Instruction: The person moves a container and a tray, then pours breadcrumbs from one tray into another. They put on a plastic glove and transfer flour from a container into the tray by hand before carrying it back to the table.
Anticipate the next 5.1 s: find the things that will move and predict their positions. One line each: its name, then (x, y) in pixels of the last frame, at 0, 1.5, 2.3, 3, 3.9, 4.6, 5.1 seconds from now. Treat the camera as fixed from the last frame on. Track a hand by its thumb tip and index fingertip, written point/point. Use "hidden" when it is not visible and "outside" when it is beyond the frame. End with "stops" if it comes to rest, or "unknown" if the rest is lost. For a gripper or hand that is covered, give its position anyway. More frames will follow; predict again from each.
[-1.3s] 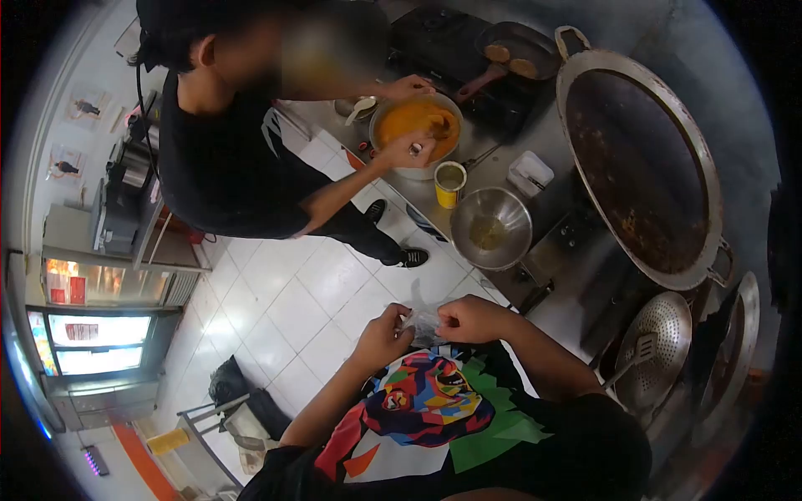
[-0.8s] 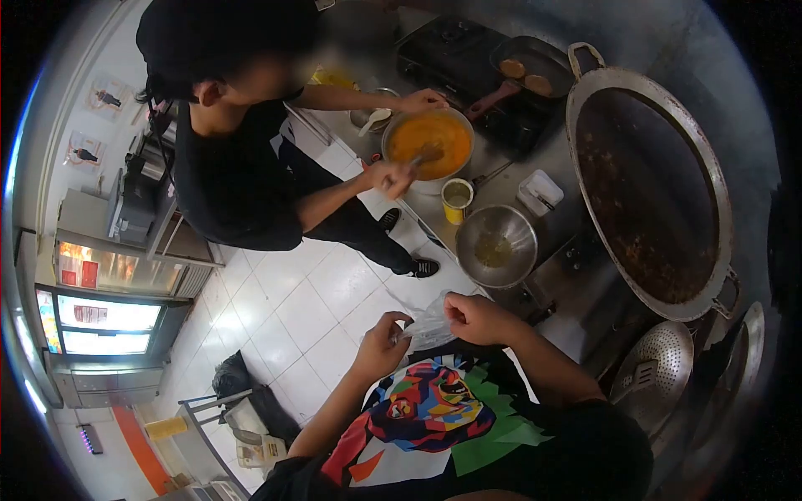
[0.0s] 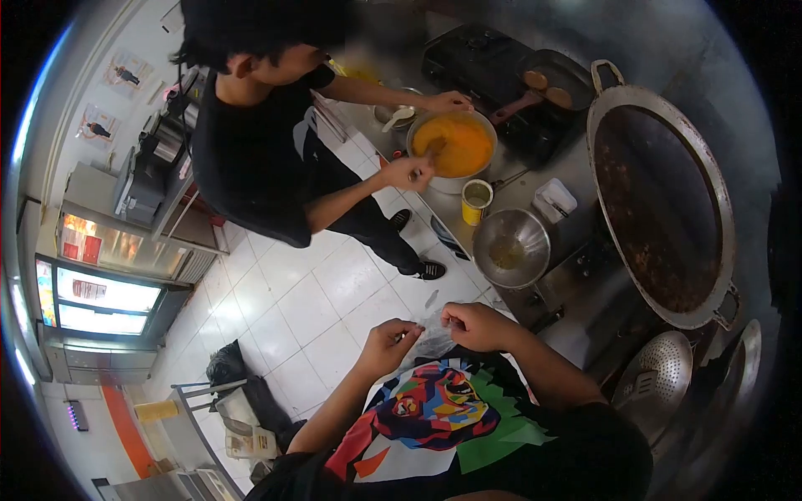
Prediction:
left hand: (419, 332)/(417, 330) (451, 329)/(451, 324) (461, 334)/(456, 320) (376, 359)/(380, 357) (213, 350)/(215, 344) (195, 424)/(201, 425) (126, 335)/(138, 343)
right hand: (455, 332)/(450, 323) (472, 272)/(455, 256) (450, 291)/(436, 264) (346, 315)/(327, 288) (169, 299)/(149, 290) (150, 426)/(162, 468) (104, 362)/(116, 394)

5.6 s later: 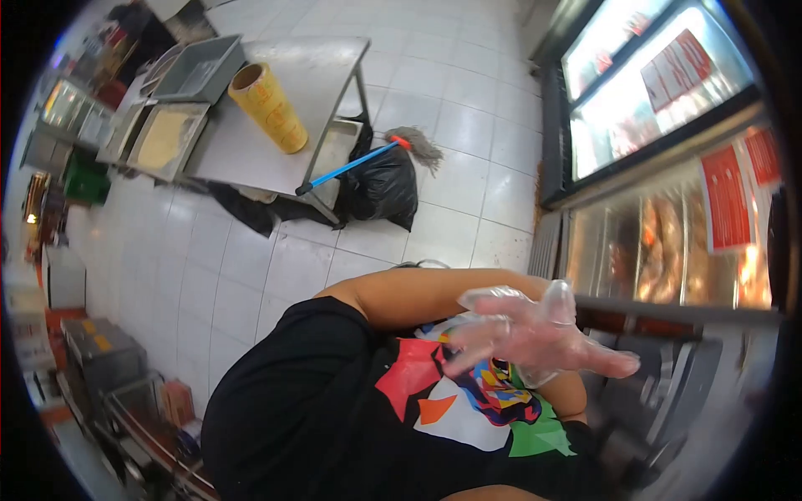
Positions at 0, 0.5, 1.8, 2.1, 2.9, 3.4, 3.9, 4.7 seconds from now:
metal tray of breadcrumbs: (167, 139) (167, 139) (167, 139) (167, 139) (167, 139) (167, 139) (168, 151) (260, 64)
spare clear plastic glove: hidden hidden (440, 52) (429, 25) (341, 19) (268, 74) (235, 132) (314, 44)
left hand: (565, 357)/(552, 359) (631, 145)/(633, 154) (430, 40)/(426, 46) (404, 8)/(407, 17) (306, 23)/(308, 21) (228, 91)/(233, 100) (207, 146)/(214, 153) (307, 47)/(309, 58)
right hand: (589, 348)/(511, 312) (623, 98)/(587, 97) outside outside outside (232, 7)/(239, 9) (236, 36)/(241, 36) (258, 14)/(264, 21)

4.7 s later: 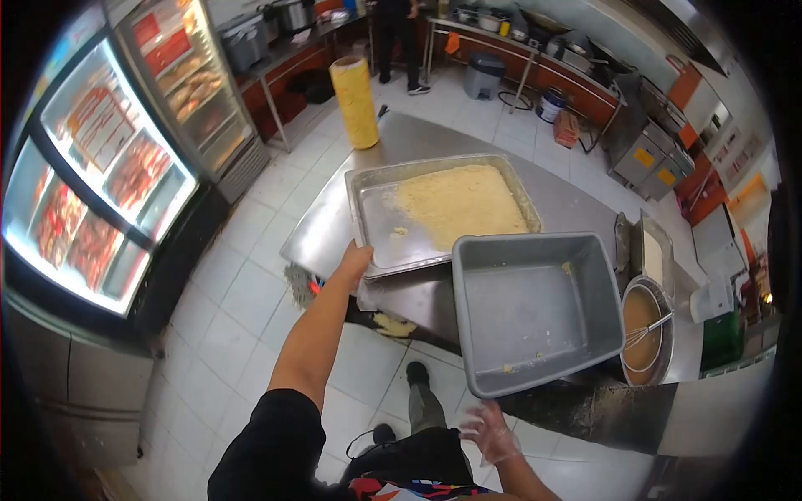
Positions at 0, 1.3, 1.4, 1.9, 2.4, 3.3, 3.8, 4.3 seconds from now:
metal tray of breadcrumbs: (439, 213) (304, 423) (310, 419) (342, 390) (357, 369) (370, 359) stops
spare clear plastic glove: (365, 294) (346, 486) (341, 480) (330, 454) (331, 429) (348, 418) stops
left hand: (370, 252)/(372, 245) (321, 480)/(321, 476) (319, 471)/(316, 467) (322, 438)/(322, 433) (334, 410)/(335, 411) (352, 394)/(353, 398) (354, 394)/(354, 399) (357, 396)/(359, 401)
right hand: (490, 408)/(475, 405) (403, 382)/(408, 381) (405, 378)/(410, 373) (409, 327)/(413, 325) (411, 342)/(409, 338) (412, 328)/(422, 330) (411, 338)/(421, 341) (403, 349)/(414, 353)

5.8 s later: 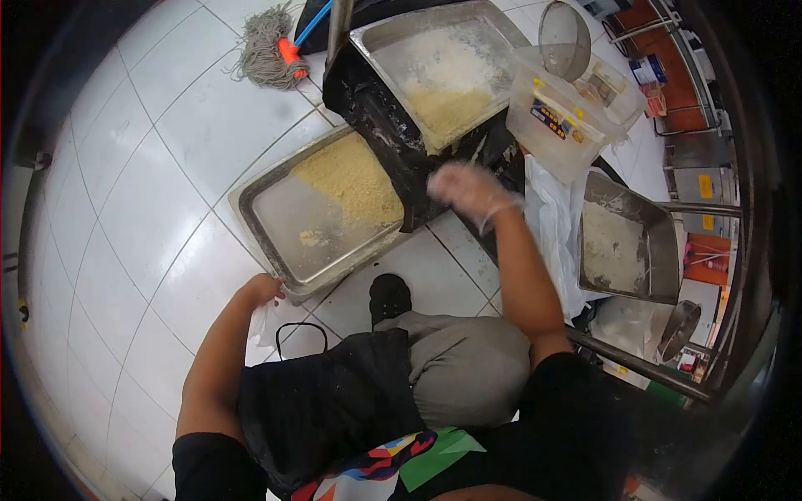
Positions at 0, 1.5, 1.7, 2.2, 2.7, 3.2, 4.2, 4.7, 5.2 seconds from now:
right hand: (437, 186)/(437, 187) (408, 95)/(412, 99) (421, 109)/(425, 114) (457, 88)/(457, 87) (449, 120)/(450, 120) (426, 117)/(424, 123) (425, 114)/(441, 114) (466, 110)/(468, 111) (440, 95)/(436, 95)

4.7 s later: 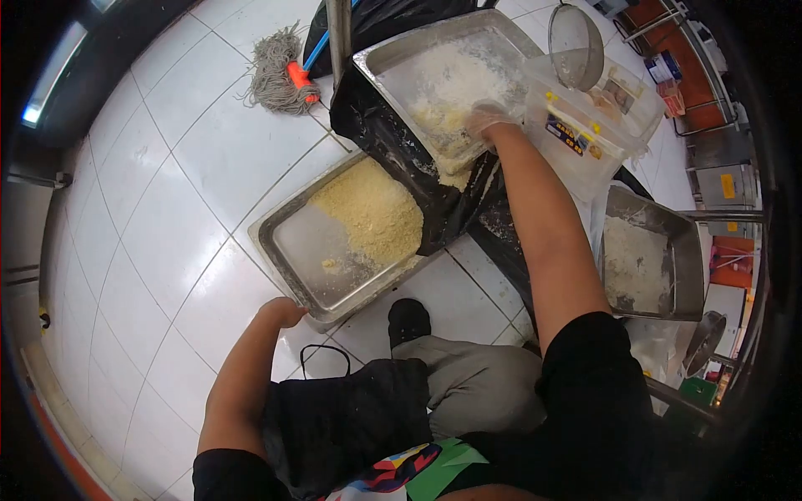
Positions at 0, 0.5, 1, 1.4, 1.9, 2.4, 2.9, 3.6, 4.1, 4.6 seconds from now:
black plastic sheet: (432, 192) (432, 192) (432, 192) (432, 192) (432, 192) (448, 197) (436, 194) (444, 201) (444, 201) (453, 192)
right hand: (480, 129)/(482, 130) (451, 115)/(448, 116) (444, 146)/(443, 147) (444, 171)/(443, 153) (418, 213)/(415, 192) (497, 150)/(491, 145) (464, 167)/(473, 158) (429, 192)/(443, 169) (461, 194)/(471, 172) (492, 194)/(505, 195)

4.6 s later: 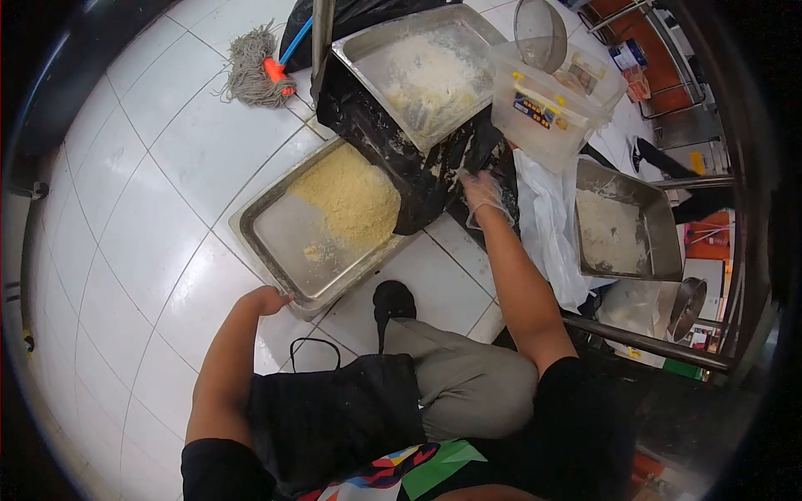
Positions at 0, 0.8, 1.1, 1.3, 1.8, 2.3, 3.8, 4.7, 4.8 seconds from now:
metal tray of breadcrumbs: (325, 224) (320, 226) (310, 221) (297, 226) (268, 272) (262, 288) hidden hidden hidden
spare clear plastic glove: (272, 338) (277, 336) (262, 322) (232, 328) hidden hidden hidden hidden hidden
left hand: (294, 296)/(276, 303) (292, 287)/(287, 298) (269, 279)/(268, 282) (239, 288)/(245, 285) (223, 366)/(225, 364) (229, 386)/(230, 388) unknown
right hand: (467, 168)/(479, 171) (486, 164)/(496, 168) (490, 180)/(486, 182) (480, 189)/(478, 193) (408, 266)/(413, 268) (344, 231)/(349, 220) unknown

